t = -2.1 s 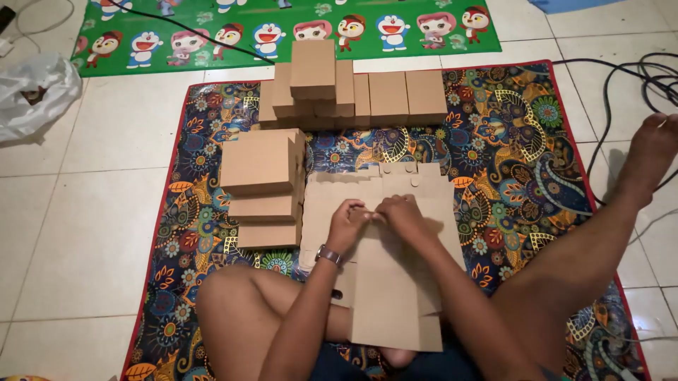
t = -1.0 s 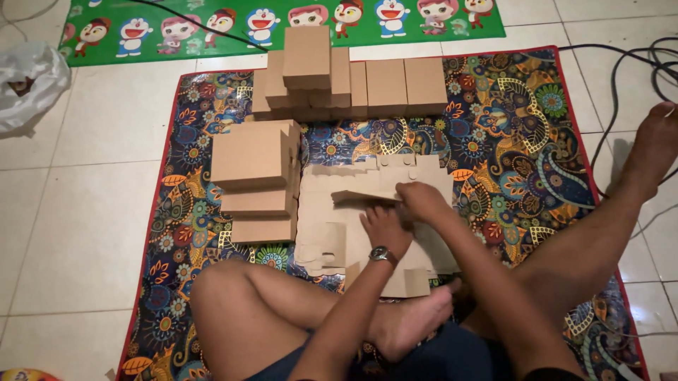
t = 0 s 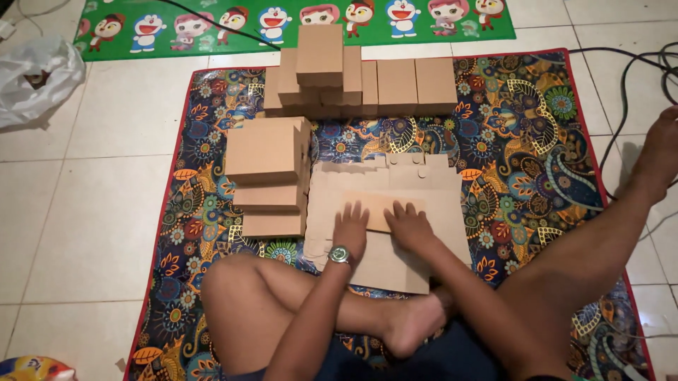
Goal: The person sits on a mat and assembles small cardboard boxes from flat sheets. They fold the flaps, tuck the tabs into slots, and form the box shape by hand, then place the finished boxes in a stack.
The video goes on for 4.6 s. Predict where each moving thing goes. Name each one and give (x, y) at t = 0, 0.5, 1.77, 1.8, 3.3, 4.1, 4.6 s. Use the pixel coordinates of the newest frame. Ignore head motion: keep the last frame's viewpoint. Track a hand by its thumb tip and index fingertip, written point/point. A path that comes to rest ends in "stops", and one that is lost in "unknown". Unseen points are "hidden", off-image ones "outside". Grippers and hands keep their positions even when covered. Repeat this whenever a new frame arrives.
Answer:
brown die-cut cardboard box blank: (381, 235) (382, 239) (396, 229) (397, 229) (391, 220) (383, 223) (380, 224)
left hand: (359, 227)/(368, 211) (364, 231)/(366, 214) (369, 226)/(374, 206) (369, 226)/(374, 206) (404, 242)/(379, 254) (391, 243)/(384, 229) (396, 246)/(390, 233)
right hand: (394, 232)/(384, 212) (368, 210)/(374, 196) (402, 211)/(397, 189) (399, 215)/(394, 192) (418, 225)/(407, 223) (361, 206)/(367, 183) (365, 205)/(374, 188)

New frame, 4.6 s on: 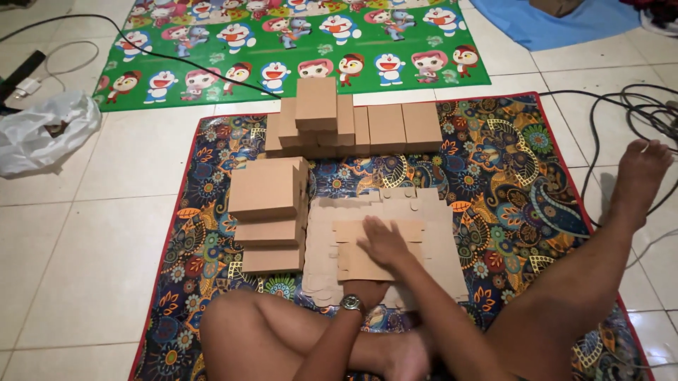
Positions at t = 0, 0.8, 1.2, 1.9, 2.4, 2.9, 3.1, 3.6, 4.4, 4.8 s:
brown die-cut cardboard box blank: (373, 257) (381, 252) (381, 248) (389, 247) (391, 250) (413, 298) (394, 272) (383, 269) (395, 224) (392, 201)
left hand: (390, 279)/(383, 266) (400, 284)/(384, 280) (395, 295)/(376, 275) (386, 292)/(382, 283) (385, 278)/(394, 256) (445, 351)/(444, 334) (413, 350)/(419, 306) (390, 344)/(387, 323) (367, 219)/(373, 210) (382, 262)/(387, 247)
right hand: (357, 239)/(365, 222) (419, 248)/(426, 227) (404, 275)/(401, 238) (431, 235)/(418, 222) (441, 257)/(436, 241) (502, 258)/(491, 238) (425, 201)/(421, 190) (406, 345)/(400, 310) (438, 220)/(428, 208) (440, 269)/(436, 251)

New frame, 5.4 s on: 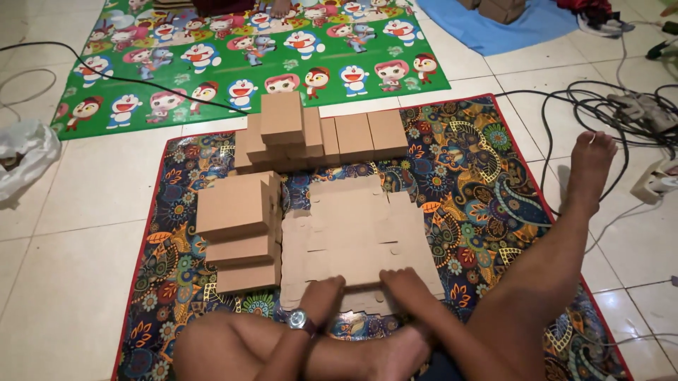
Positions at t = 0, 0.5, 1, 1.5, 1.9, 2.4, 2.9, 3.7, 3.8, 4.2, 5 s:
brown die-cut cardboard box blank: (350, 233) (348, 228) (354, 229) (351, 227) (353, 235) (350, 241) (354, 240) (352, 247) (354, 241) (358, 237) (364, 237)
left hand: (339, 291)/(337, 290) (345, 284)/(343, 274) (347, 287)/(345, 274) (353, 278)/(348, 273) (359, 279)/(362, 264) (365, 291)/(359, 267) (365, 287)/(356, 266) (320, 265)/(321, 268) (324, 265)/(323, 268) (322, 264)/(321, 268) (349, 277)/(343, 271)
right hand: (386, 284)/(387, 283) (361, 292)/(353, 271) (383, 295)/(389, 274) (388, 272)/(380, 263) (384, 250)/(386, 250) (368, 268)/(373, 235) (375, 240)/(376, 242) (364, 302)/(366, 274) (355, 296)/(356, 267) (352, 289)/(354, 282) (348, 289)/(354, 290)

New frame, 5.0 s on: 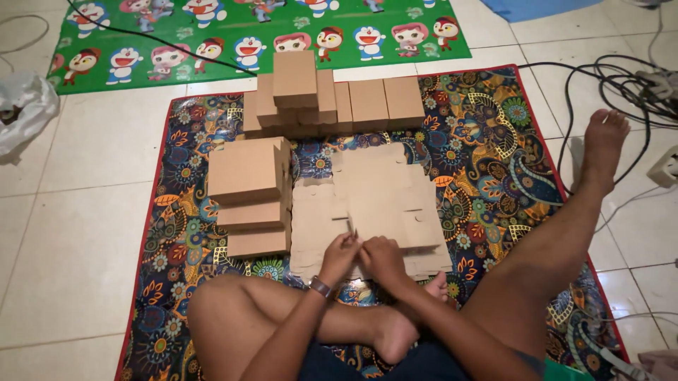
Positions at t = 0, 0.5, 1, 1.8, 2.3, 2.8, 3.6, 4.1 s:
brown die-cut cardboard box blank: (376, 201) (364, 199) (360, 206) (357, 200) (357, 200) (358, 201) (361, 199) (372, 203)
left hand: (360, 240)/(354, 234) (328, 234)/(329, 225) (387, 260)/(379, 242) (371, 243)/(373, 237) (371, 245)/(373, 237) (370, 247)/(376, 236) (375, 254)/(384, 238) (339, 228)/(324, 227)
right hand: (358, 252)/(364, 253) (414, 228)/(432, 218) (396, 239)/(397, 237) (382, 246)/(385, 233) (379, 245)/(389, 229) (379, 244)/(387, 228) (379, 247)/(381, 246) (416, 236)/(414, 229)

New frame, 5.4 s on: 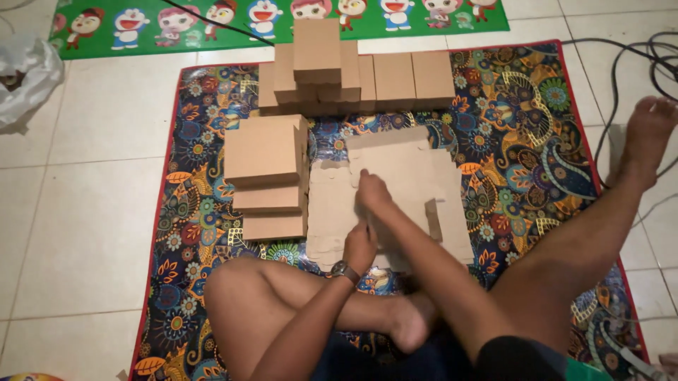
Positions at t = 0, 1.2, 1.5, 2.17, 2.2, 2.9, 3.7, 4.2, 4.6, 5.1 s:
brown die-cut cardboard box blank: (396, 190) (391, 200) (389, 200) (383, 207) (383, 207) (384, 208) (378, 207) (377, 205) (375, 207) (393, 203)
left hand: (372, 233)/(371, 229) (372, 222)/(370, 226) (379, 222)/(377, 229) (357, 222)/(354, 227) (357, 222)/(355, 227) (357, 221)/(354, 216) (354, 211)/(351, 213) (430, 214)/(412, 214) (403, 198)/(403, 201) (414, 221)/(418, 216)
right hand: (361, 194)/(366, 180) (379, 225)/(378, 223) (381, 223)/(382, 218) (421, 220)/(432, 216) (420, 222)/(431, 219) (417, 218)/(419, 220) (409, 223)/(410, 227) (409, 244)/(406, 237) (423, 230)/(419, 232) (421, 222)/(418, 227)

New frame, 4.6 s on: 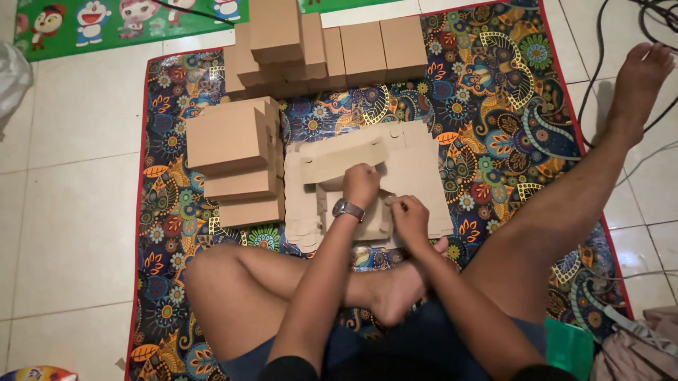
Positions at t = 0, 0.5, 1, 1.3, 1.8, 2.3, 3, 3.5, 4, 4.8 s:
brown die-cut cardboard box blank: (345, 185) (362, 179) (359, 179) (360, 182) (371, 186) (379, 193) (389, 199) stops
left hand: (373, 173)/(375, 177) (382, 197)/(387, 191) (382, 199)/(382, 189) (381, 205)/(387, 199) (331, 172)/(305, 159) (360, 177)/(359, 170) (373, 186)/(375, 181) (375, 188)/(378, 185) (376, 188)/(378, 187) (391, 197)/(379, 187)
right hand: (395, 205)/(392, 207) (393, 197)/(391, 201) (392, 193)/(386, 200) (385, 195)/(387, 196) (399, 193)/(405, 192) (402, 177)/(399, 181) (392, 187)/(394, 187) (384, 192)/(387, 189) stops

